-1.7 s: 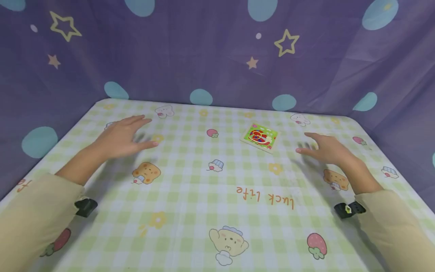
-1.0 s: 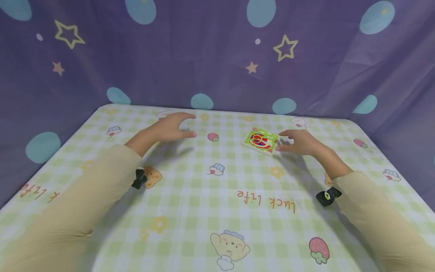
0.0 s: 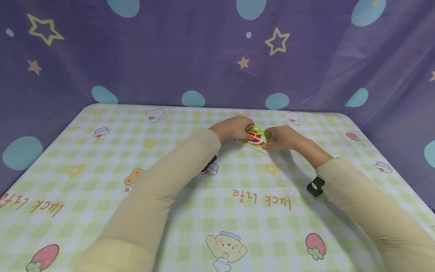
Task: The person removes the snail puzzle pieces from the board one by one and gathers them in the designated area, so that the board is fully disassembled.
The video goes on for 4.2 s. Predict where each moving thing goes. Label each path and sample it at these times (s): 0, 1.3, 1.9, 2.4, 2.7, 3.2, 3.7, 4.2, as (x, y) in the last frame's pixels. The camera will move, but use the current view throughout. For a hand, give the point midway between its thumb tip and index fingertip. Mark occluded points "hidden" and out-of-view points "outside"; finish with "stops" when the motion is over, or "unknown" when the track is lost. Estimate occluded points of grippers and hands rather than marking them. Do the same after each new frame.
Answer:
wooden snail puzzle board: (256, 138) (237, 147) (225, 163) (222, 179) (222, 188) stops
green puzzle piece with white spots and red tab: (259, 130) (239, 138) (226, 152) (222, 166) (222, 174) stops
red and green snail head puzzle piece: hidden (230, 144) (218, 160) (214, 176) (213, 184) stops
red and blue snail shell puzzle piece: (256, 137) (238, 145) (226, 161) (223, 177) (223, 185) stops
left hand: (249, 131) (226, 144) (214, 160) (209, 179) (208, 187) (208, 187) (207, 180) (207, 176)
right hand: (260, 138) (241, 147) (231, 163) (229, 178) (228, 186) (228, 186) (224, 184) (218, 188)

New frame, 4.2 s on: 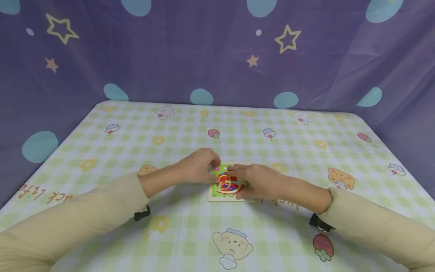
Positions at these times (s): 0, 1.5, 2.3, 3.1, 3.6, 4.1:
green puzzle piece with pink flower: (217, 169) (219, 167) (186, 147) (157, 152) stops
left hand: (215, 174) (218, 164) (181, 139) (152, 147) (168, 148) (211, 163)

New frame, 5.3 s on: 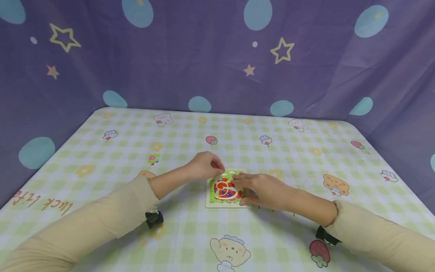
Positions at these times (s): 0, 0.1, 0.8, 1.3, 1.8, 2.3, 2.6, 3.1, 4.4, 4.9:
green puzzle piece with white spots and red tab: (228, 175) (228, 175) (228, 174) (228, 174) (228, 172) (206, 163) (187, 158) (174, 158) stops
left hand: (219, 173) (218, 172) (220, 174) (220, 174) (219, 168) (197, 159) (178, 154) (166, 156) (225, 173) (232, 178)

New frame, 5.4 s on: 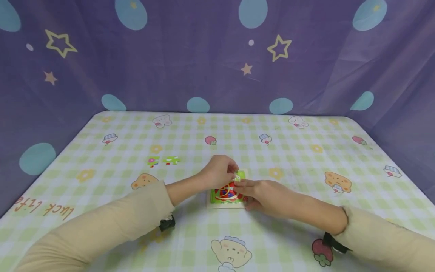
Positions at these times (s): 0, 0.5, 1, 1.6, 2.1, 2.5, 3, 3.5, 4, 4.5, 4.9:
green corner puzzle piece with white flower: (240, 176) (240, 175) (241, 175) (240, 175) (239, 173) (220, 159) (192, 158) stops
left hand: (232, 174) (232, 173) (232, 177) (232, 172) (233, 167) (213, 154) (186, 153) (185, 155) (191, 158) (212, 180) (213, 184)
right hand: (235, 198) (236, 197) (236, 197) (236, 197) (236, 198) (235, 198) (235, 198) (235, 198) (235, 199) (233, 201) (223, 203)

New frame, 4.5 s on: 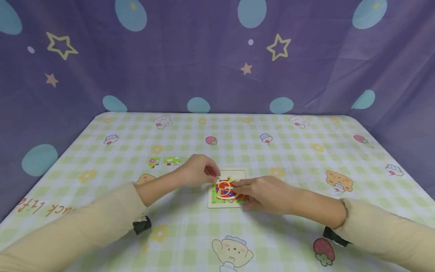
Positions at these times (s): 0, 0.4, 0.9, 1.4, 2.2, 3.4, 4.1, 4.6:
red and green snail head puzzle piece: (220, 185) (221, 185) (220, 185) (220, 185) (193, 176) (151, 176) stops
left hand: (213, 180) (214, 184) (215, 183) (215, 179) (187, 168) (146, 167) (173, 153) (215, 170)
right hand: (234, 201) (224, 203) (224, 205) (224, 206) (224, 205) (224, 206) (225, 208) (230, 208)

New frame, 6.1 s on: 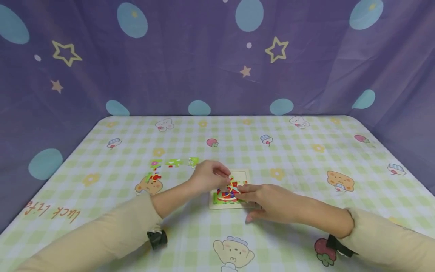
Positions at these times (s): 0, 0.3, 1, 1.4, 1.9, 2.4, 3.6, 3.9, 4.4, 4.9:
red and blue snail shell puzzle piece: (230, 187) (231, 185) (196, 180) (171, 179) stops
pale green puzzle piece with red edge: (242, 184) (242, 184) (242, 184) (242, 184) (242, 184) (242, 184) (242, 184) (242, 186) (242, 184) (236, 176)
left hand: (226, 180) (228, 182) (193, 175) (169, 174) (168, 172) (167, 172) (232, 184) (233, 184) (234, 183) (228, 173)

